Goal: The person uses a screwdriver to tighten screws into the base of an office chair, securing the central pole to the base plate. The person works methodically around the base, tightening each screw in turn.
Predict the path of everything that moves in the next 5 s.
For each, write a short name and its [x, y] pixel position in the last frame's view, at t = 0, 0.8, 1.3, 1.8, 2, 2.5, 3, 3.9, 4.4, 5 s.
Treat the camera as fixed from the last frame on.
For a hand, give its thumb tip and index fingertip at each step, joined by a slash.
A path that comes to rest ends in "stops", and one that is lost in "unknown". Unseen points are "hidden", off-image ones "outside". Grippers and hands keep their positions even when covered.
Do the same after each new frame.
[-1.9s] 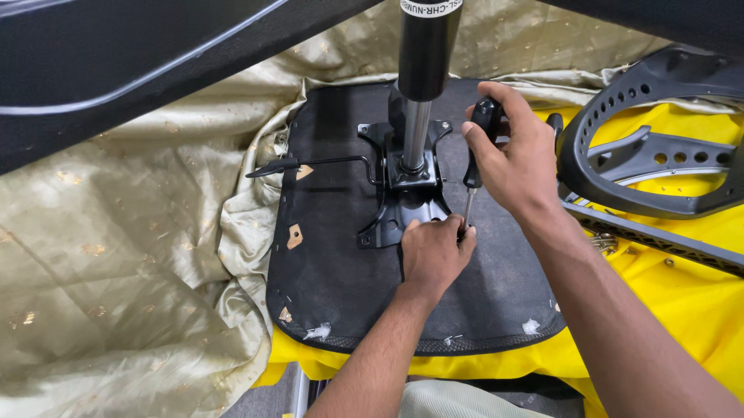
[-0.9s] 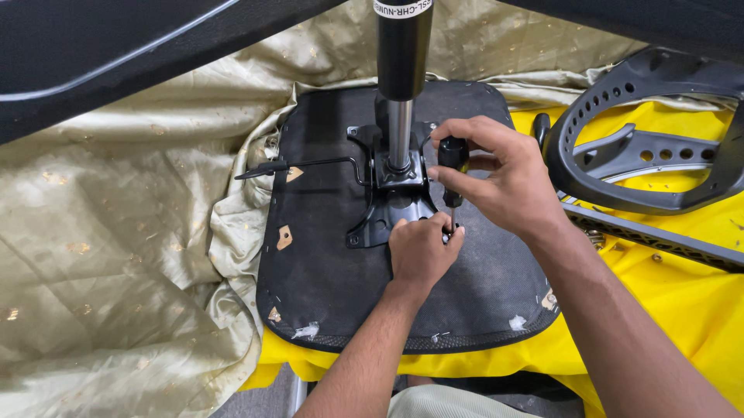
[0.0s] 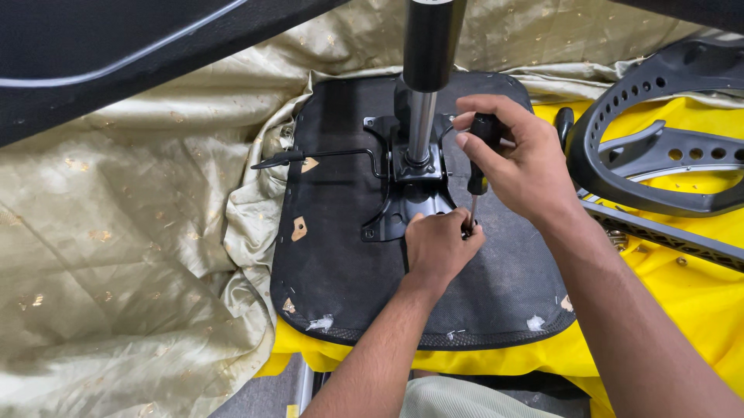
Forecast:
black-handled screwdriver: [478, 180] [471, 179] [467, 184] [482, 182] [472, 182] [488, 180] stops
right hand: [460, 139]/[462, 108] [459, 140]/[458, 107] [442, 150]/[448, 113] [469, 140]/[476, 113] [459, 144]/[453, 112] [489, 137]/[489, 106] [491, 147]/[498, 111] [493, 146]/[507, 108] [486, 144]/[494, 111] [485, 122]/[491, 125]

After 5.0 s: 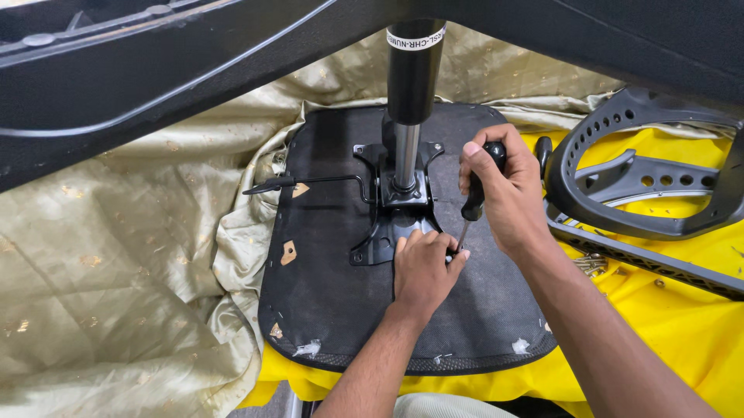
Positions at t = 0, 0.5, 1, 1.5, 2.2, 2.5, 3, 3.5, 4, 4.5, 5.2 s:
black-handled screwdriver: [473, 206] [470, 211] [464, 214] [453, 220] [457, 216] [453, 212] [460, 207] [462, 206] [463, 209] [460, 210] [460, 216]
right hand: [468, 148]/[474, 151] [454, 171]/[470, 134] [446, 190]/[454, 144] [447, 192]/[435, 167] [437, 197]/[434, 163] [441, 189]/[437, 142] [458, 170]/[450, 139] [453, 171]/[466, 118] [455, 173]/[470, 134] [457, 181]/[457, 141] [446, 189]/[450, 153]

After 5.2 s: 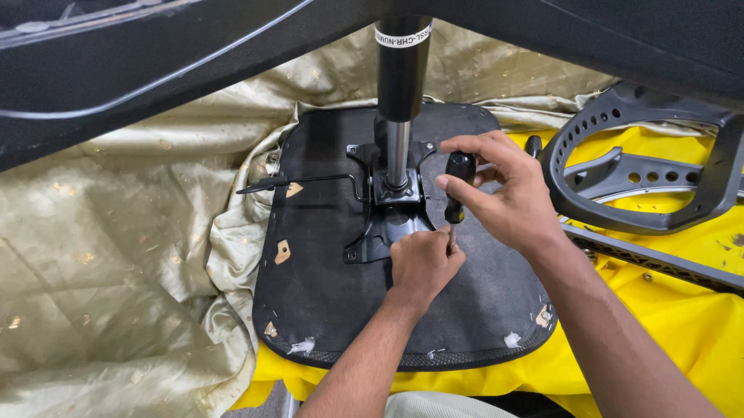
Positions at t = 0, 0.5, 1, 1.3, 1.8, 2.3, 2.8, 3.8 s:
black-handled screwdriver: [455, 209] [459, 206] [466, 202] [467, 203] [469, 202] [467, 201] [477, 199] [477, 186]
small silver screw: hidden hidden hidden hidden hidden [449, 244] [437, 232] [410, 204]
left hand: [455, 242]/[446, 247] [450, 243]/[444, 247] [448, 245]/[438, 246] [458, 255]/[448, 239] [450, 248]/[441, 244] [456, 250]/[440, 254] [454, 243]/[447, 241] [409, 204]/[415, 198]
right hand: [441, 183]/[444, 148] [452, 176]/[456, 144] [465, 171]/[470, 132] [468, 173]/[473, 134] [475, 173]/[479, 127] [475, 171]/[480, 127] [487, 162]/[496, 122] [523, 157]/[534, 147]

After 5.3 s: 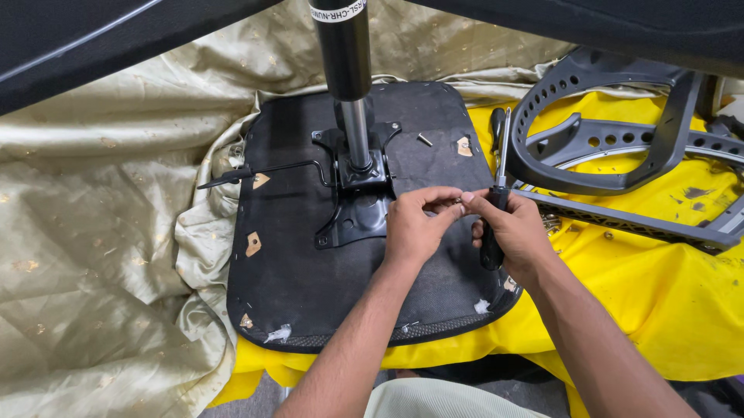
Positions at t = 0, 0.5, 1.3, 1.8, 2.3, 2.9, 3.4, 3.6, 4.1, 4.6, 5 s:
black-handled screwdriver: [499, 195] [537, 207] [570, 242] [563, 241] [551, 232] [552, 215] [509, 183] [484, 167] [459, 146] [460, 126] [463, 136]
small silver screw: [459, 200] [495, 207] hidden hidden hidden hidden hidden hidden hidden hidden hidden
left hand: [464, 206]/[459, 193] [491, 213]/[493, 197] [485, 253]/[507, 231] [483, 256]/[498, 242] [482, 256]/[498, 244] [437, 227]/[447, 221] [432, 231]/[436, 227] [431, 230]/[434, 226] [432, 231]/[434, 220] [463, 173]/[465, 163] [449, 186]/[450, 180]
right hand: [467, 198]/[465, 202] [493, 210]/[497, 210] [527, 241]/[538, 248] [538, 248]/[551, 249] [530, 245]/[547, 244] [527, 222]/[538, 230] [477, 192]/[498, 186] [472, 192]/[479, 160] [464, 163]/[477, 137] [468, 141]/[478, 125] [468, 154]/[476, 135]

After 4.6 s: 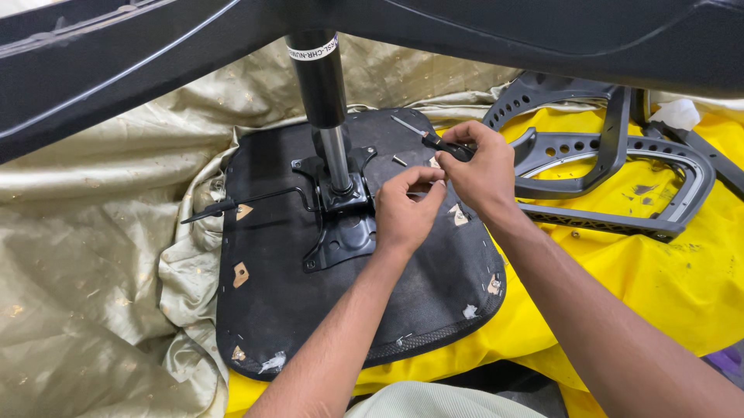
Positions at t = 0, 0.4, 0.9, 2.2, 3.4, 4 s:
black-handled screwdriver: [432, 140] [436, 149] [463, 127] [521, 123] [447, 119] [404, 96]
black five-star chair base with pole: [307, 9] [307, 9] [307, 9] outside outside outside
left hand: [440, 183]/[441, 173] [428, 196]/[429, 191] [466, 149]/[461, 136] [505, 141]/[568, 99] [431, 223]/[429, 207] [429, 214]/[428, 196]
right hand: [442, 153]/[449, 138] [443, 165]/[448, 148] [472, 128]/[485, 111] [519, 124]/[525, 109] [441, 96]/[450, 64] [400, 81]/[405, 56]

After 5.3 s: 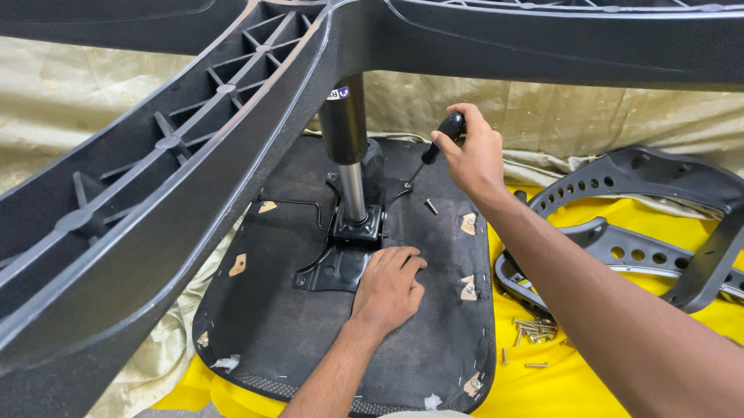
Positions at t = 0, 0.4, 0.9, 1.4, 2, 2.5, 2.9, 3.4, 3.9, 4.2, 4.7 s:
black-handled screwdriver: [432, 152] [427, 155] [425, 153] [419, 156] [424, 165] [428, 145] [435, 133] [429, 141] stops
right hand: [434, 133]/[451, 112] [428, 137]/[445, 114] [426, 136]/[442, 113] [407, 164]/[417, 141] [413, 173]/[418, 164] [429, 129]/[447, 102] [434, 107]/[450, 79] [429, 117]/[449, 87] [429, 118]/[446, 90] [430, 118]/[448, 88] [425, 118]/[436, 85]

